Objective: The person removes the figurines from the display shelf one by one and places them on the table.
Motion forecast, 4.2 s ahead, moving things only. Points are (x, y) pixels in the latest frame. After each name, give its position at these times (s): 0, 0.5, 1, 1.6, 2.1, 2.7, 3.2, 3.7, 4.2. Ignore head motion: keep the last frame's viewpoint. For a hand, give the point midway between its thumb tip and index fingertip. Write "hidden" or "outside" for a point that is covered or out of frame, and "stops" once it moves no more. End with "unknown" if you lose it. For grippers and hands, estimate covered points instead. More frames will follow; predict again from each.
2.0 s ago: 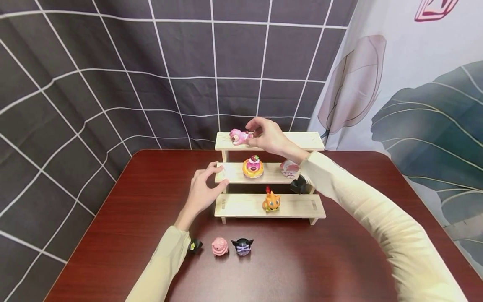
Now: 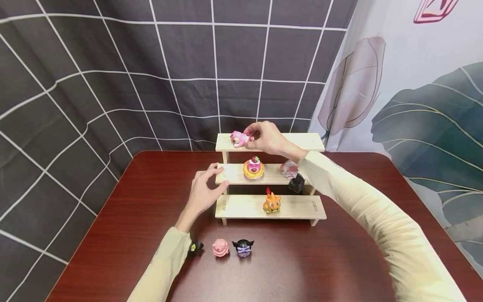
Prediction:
pink bear figurine in pink outfit: (241, 138) (242, 137) (247, 139) (252, 141) (256, 146) (262, 153) (266, 160) (268, 170) (272, 181)
right hand: (249, 141) (250, 140) (255, 141) (262, 143) (265, 147) (271, 155) (276, 163) (279, 173) (281, 183)

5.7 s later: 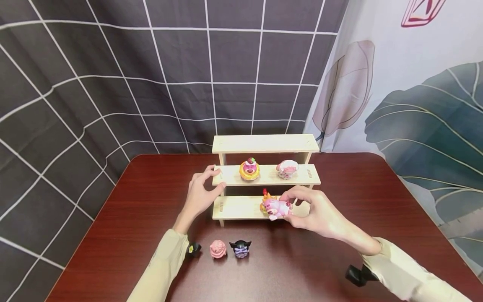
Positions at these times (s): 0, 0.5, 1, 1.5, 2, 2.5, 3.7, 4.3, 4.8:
pink bear figurine in pink outfit: (277, 209) (277, 220) (275, 227) (272, 235) (268, 241) (266, 244) (262, 247) stops
right hand: (287, 211) (285, 221) (283, 230) (279, 237) (275, 243) (273, 247) (270, 250) (269, 250) (275, 245)

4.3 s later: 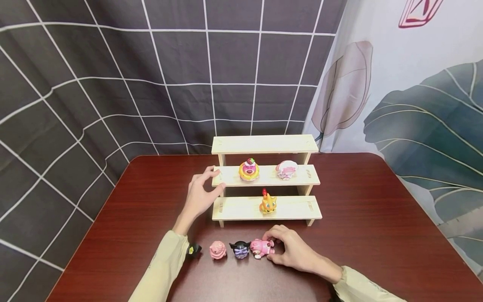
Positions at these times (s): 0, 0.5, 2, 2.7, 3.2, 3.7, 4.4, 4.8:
right hand: (269, 250) (275, 245) (305, 179) (295, 169) (292, 168) (291, 169) (293, 172) (294, 178)

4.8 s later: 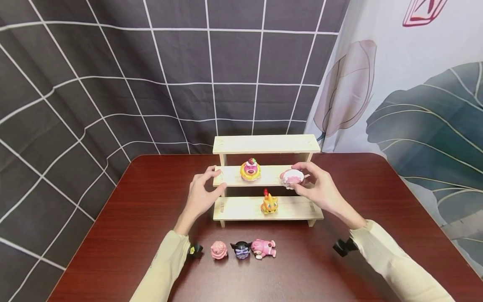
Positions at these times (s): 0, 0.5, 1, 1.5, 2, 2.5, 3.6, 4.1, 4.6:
white and pink figurine: (292, 178) (294, 186) (296, 195) (297, 205) (297, 214) (296, 220) (293, 234) (291, 240) (290, 242)
right hand: (296, 178) (299, 187) (299, 197) (300, 206) (301, 215) (300, 221) (296, 236) (294, 242) (293, 245)

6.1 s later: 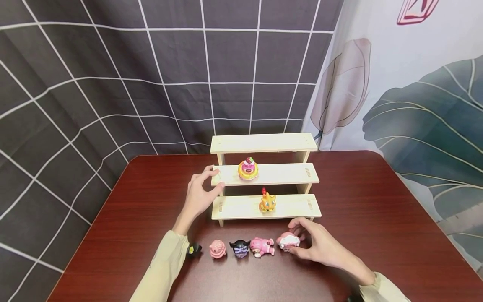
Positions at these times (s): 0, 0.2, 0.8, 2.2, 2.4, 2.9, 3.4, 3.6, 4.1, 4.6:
right hand: (293, 242) (294, 240) (301, 226) (265, 169) (261, 168) (255, 169) stops

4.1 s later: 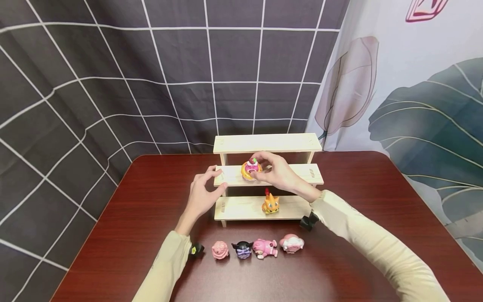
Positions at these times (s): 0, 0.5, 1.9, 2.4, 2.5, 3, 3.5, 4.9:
pink bear on yellow tart figurine: (252, 169) (255, 170) (276, 175) (286, 178) (288, 179) (295, 185) (304, 193) (315, 219)
right hand: (255, 169) (257, 170) (279, 174) (290, 177) (291, 178) (300, 186) (308, 194) (320, 221)

